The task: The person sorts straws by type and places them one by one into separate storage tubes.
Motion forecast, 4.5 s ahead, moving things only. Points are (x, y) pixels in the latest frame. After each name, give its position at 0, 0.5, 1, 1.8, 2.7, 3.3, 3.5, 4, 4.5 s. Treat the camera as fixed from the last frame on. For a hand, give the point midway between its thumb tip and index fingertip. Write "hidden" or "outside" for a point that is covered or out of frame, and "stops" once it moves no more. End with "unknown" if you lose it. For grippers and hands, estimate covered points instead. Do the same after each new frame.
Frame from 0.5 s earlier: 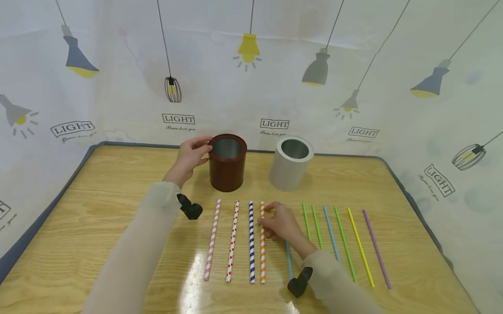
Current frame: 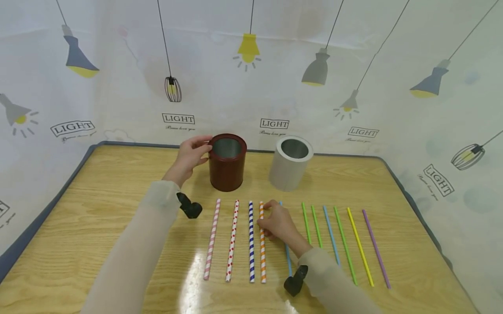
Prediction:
orange striped straw: (263, 242) (267, 241) (267, 225) (257, 171) (235, 121) (236, 121) (236, 121) (235, 132) (230, 145)
right hand: (262, 212) (262, 210) (261, 194) (254, 143) (238, 97) (242, 96) (244, 97) (240, 109) (231, 126)

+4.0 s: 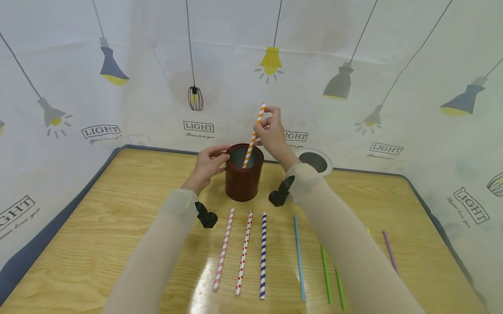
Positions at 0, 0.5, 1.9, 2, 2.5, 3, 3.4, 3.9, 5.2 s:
orange striped straw: (253, 141) (248, 154) (241, 163) stops
right hand: (260, 119) (250, 136) (240, 150) (241, 149) (246, 146) (259, 151) (264, 158) (265, 171) (268, 206)

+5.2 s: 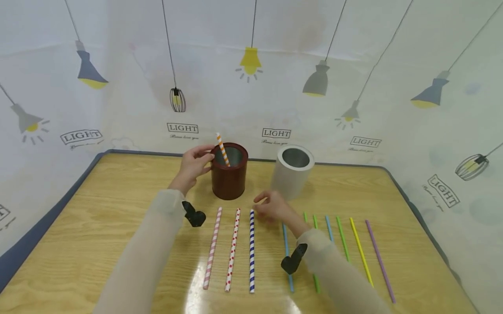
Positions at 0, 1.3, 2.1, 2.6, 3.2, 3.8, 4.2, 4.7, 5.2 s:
blue striped straw: (252, 250) (252, 250) (251, 250) (253, 251) (254, 248) (257, 231) (258, 201) (256, 175) (247, 151)
right hand: (255, 203) (253, 209) (251, 211) (252, 211) (252, 208) (254, 190) (257, 164) (256, 138) (249, 116)

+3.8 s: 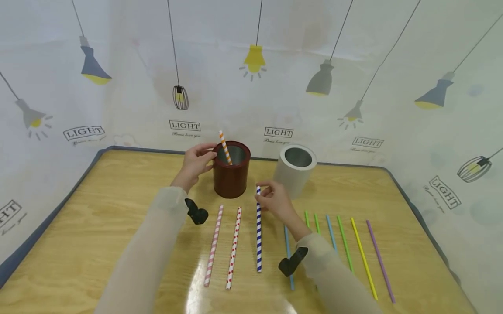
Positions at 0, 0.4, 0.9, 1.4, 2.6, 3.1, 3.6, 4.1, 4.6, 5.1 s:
blue striped straw: (259, 229) (260, 200) (259, 174) (250, 150) (244, 134) (240, 147) (239, 157) (236, 159) (232, 158) (232, 160)
right hand: (256, 189) (260, 163) (259, 137) (252, 115) (245, 99) (236, 116) (232, 129) (229, 134) (229, 134) (236, 136)

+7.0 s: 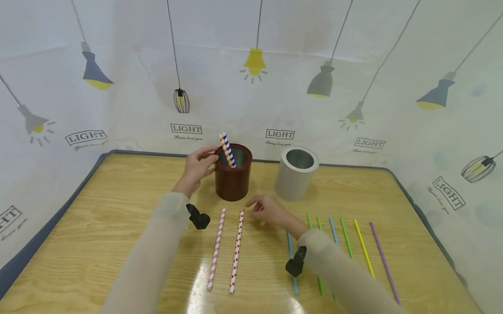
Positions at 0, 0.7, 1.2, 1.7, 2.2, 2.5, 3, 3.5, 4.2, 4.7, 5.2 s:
white straw with red hearts: (237, 251) (237, 251) (237, 250) (238, 251) (244, 252) (246, 254) (248, 242) (251, 217) (248, 161) (244, 132) (237, 128)
right hand: (249, 209) (245, 208) (243, 209) (242, 212) (244, 214) (244, 214) (244, 202) (249, 176) (248, 126) (243, 96) (238, 94)

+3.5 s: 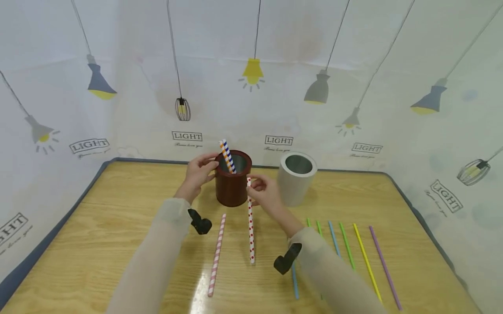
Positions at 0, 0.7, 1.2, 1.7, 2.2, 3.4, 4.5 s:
white straw with red hearts: (251, 222) (247, 166) (243, 137) (237, 134) (237, 154) (236, 167) (234, 167)
right hand: (248, 181) (247, 132) (242, 103) (237, 101) (235, 126) (230, 142) (244, 154)

